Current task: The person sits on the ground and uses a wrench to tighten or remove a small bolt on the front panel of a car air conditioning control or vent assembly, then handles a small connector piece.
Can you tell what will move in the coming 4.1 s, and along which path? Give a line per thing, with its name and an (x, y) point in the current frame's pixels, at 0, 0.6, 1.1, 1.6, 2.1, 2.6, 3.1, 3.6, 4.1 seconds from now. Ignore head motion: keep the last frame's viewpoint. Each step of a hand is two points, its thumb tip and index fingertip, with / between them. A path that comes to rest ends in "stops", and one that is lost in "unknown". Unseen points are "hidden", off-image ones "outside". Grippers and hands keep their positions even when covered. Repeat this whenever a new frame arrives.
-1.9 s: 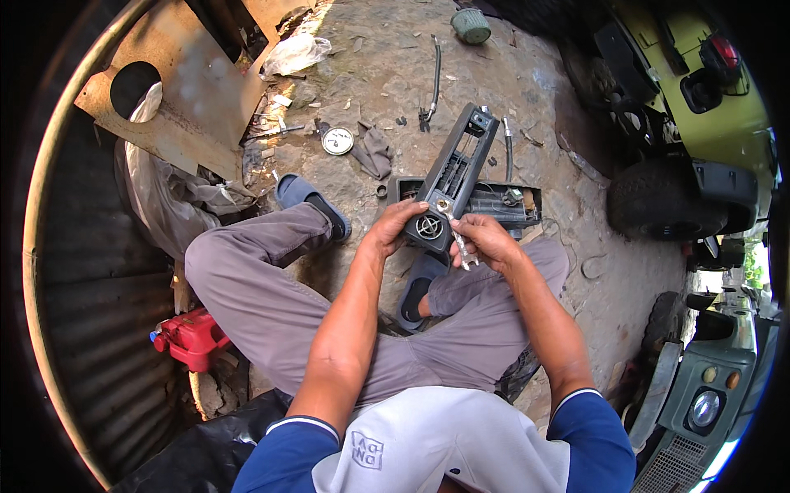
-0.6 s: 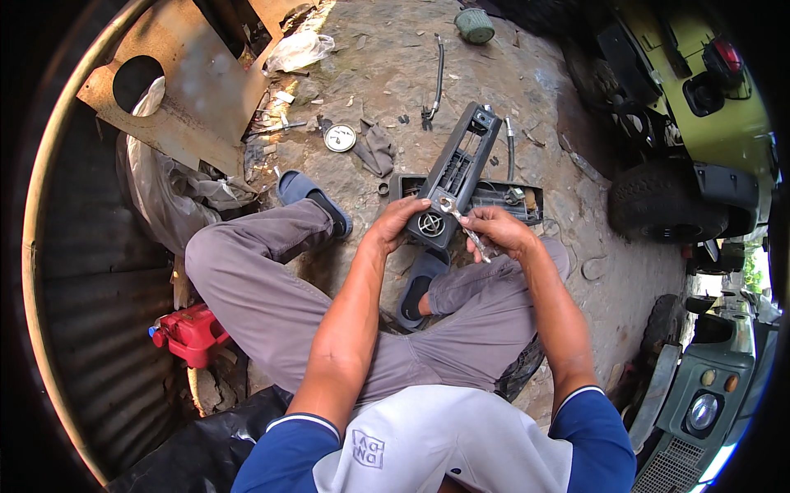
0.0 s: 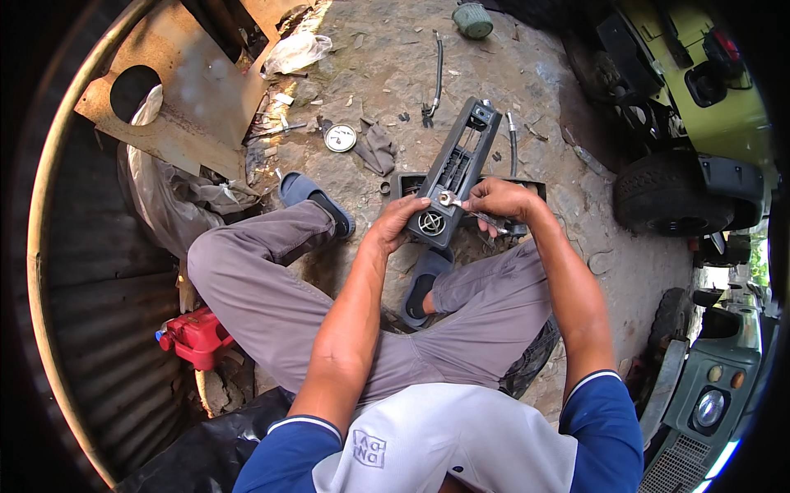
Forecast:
silver open-end wrench: (476, 214) (479, 224) (481, 202) (482, 213) (459, 230) (456, 188) (451, 190) stops
right hand: (464, 204)/(476, 213) (470, 214)/(477, 224) (473, 201)/(486, 205) (471, 204)/(483, 213) (462, 218)/(459, 226) (457, 197)/(457, 185) (452, 196)/(460, 191) stops

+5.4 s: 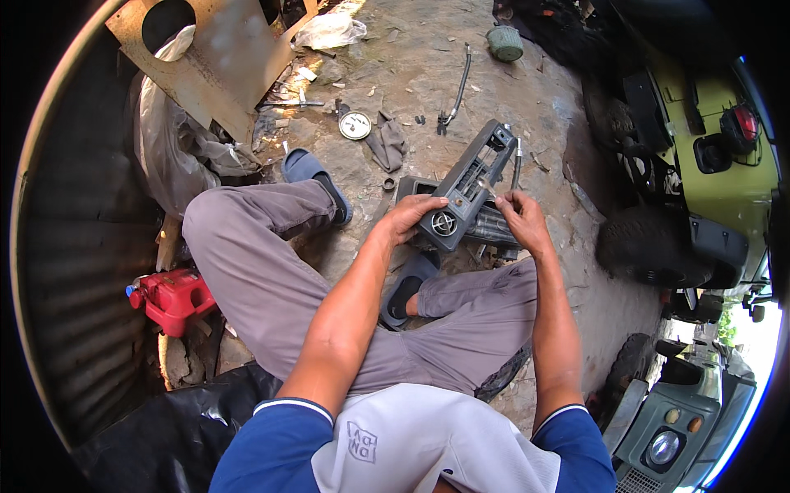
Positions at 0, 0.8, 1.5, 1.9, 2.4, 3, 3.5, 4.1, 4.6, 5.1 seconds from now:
silver open-end wrench: (492, 194) (483, 210) (473, 220) (472, 233) (488, 213) (464, 235) (488, 213) (471, 236) (488, 214) (473, 237)
right hand: (494, 202)/(500, 205) (480, 213)/(484, 210) (466, 214)/(474, 224) (473, 223)/(473, 228) (480, 208)/(487, 213) (466, 218)/(463, 228) (482, 207)/(488, 214) (471, 219)/(467, 229) (482, 207)/(489, 215) (470, 222)/(470, 234)

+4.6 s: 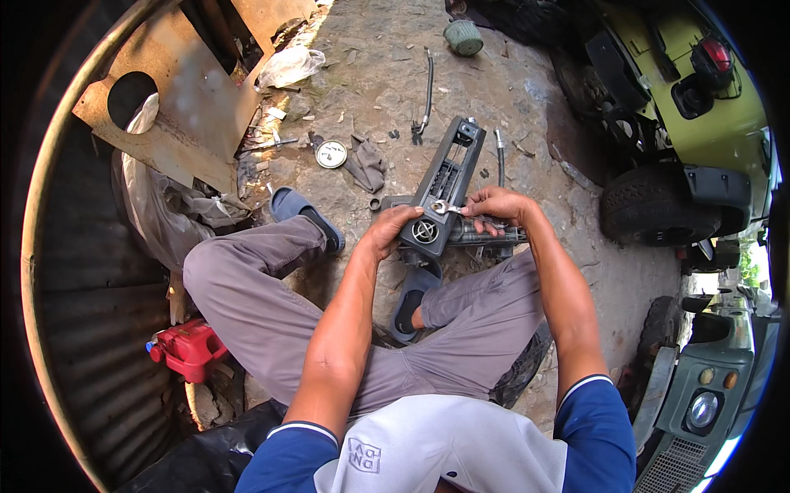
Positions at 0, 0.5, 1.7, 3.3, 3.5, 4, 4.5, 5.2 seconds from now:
dark grey air conditioner vent panel: (444, 185) (452, 193) (441, 183) (424, 188) (433, 192) (451, 196) (443, 190) (434, 192)
silver open-end wrench: (470, 216) (459, 243) (540, 202) (519, 196) (521, 199) (522, 206) (493, 268) hidden
left hand: (418, 209)/(424, 214) (417, 212)/(422, 216) (404, 202)/(412, 208) (364, 197)/(371, 195) (372, 205)/(379, 190) (442, 222)/(418, 185) (433, 212)/(411, 179) (420, 217)/(402, 180)
right hand: (462, 211)/(472, 217) (452, 228)/(456, 239) (527, 207)/(530, 215) (517, 198)/(517, 199) (519, 202)/(520, 203) (521, 204)/(517, 207) (488, 268)/(489, 272) (491, 258)/(488, 262)

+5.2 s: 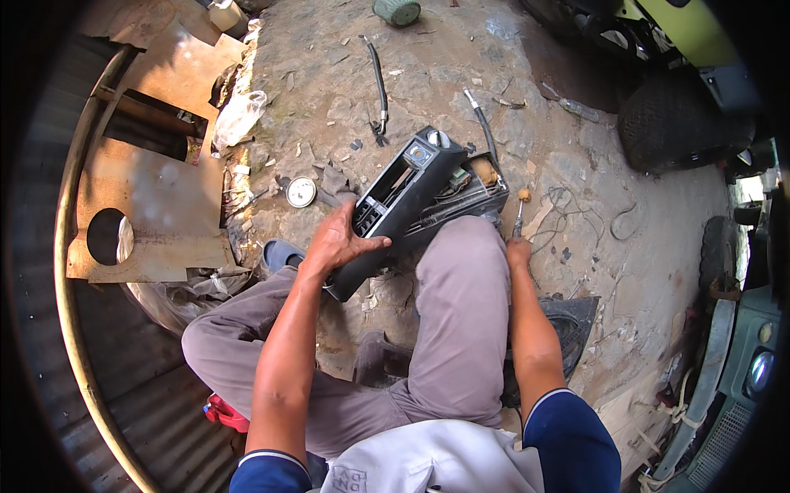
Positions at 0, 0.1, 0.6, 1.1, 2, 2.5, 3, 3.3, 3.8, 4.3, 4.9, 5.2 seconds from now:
dark grey air conditioner vent panel: (396, 207) (401, 205) (402, 207) (403, 217) (435, 230) (419, 214) (412, 206) (403, 205) (419, 210) (452, 221) (378, 210) (364, 225)
small wired switch connector: (458, 179) (458, 179) hidden hidden hidden (491, 182) (487, 169) (481, 176) hidden hidden (478, 159) (467, 162)
left hand: (384, 244)/(359, 205) (387, 242)/(364, 201) (398, 241)/(368, 206) (395, 253)/(362, 216) (442, 204)/(427, 195) (428, 173)/(412, 172) (418, 160)/(407, 165) (410, 160)/(399, 171) (424, 166)/(417, 181) (455, 186)/(452, 177) (389, 177)/(395, 182) (376, 192)/(387, 194)
right hand: (510, 239)/(510, 242) (533, 210)/(535, 212) (467, 183)/(484, 162) (460, 194)/(477, 168) (485, 205)/(493, 193) (473, 187)/(481, 176) (474, 167)/(480, 167) (475, 180)/(478, 177) (476, 162)/(470, 157) (495, 177)/(480, 166) (474, 165)/(465, 163) (450, 169)/(447, 159)

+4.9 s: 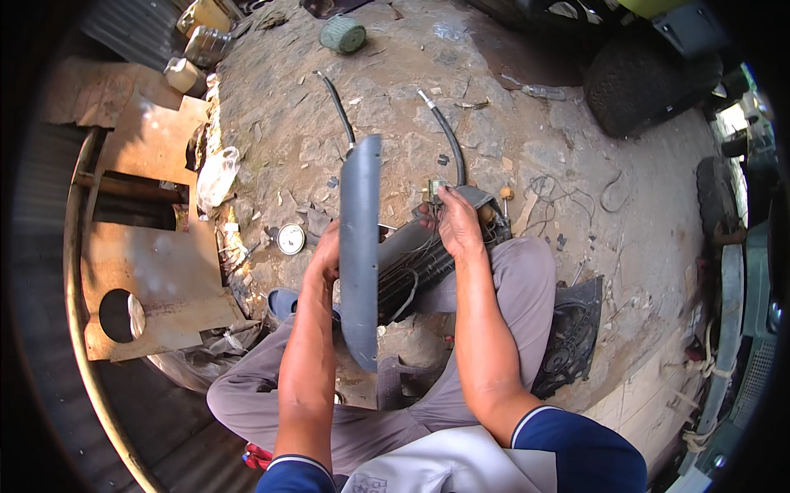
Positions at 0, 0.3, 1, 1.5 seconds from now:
dark grey air conditioner vent panel: (360, 253) (350, 269) (350, 281) (356, 277)
small wired switch connector: (436, 189) (415, 197) (395, 203) (404, 193)
left hand: (363, 220)/(370, 221) (353, 236)/(365, 235) (352, 250)/(372, 251) (366, 249)/(380, 249)
right hand: (440, 187)/(432, 186) (416, 200)/(413, 189) (398, 216)/(402, 194) (404, 201)/(411, 190)

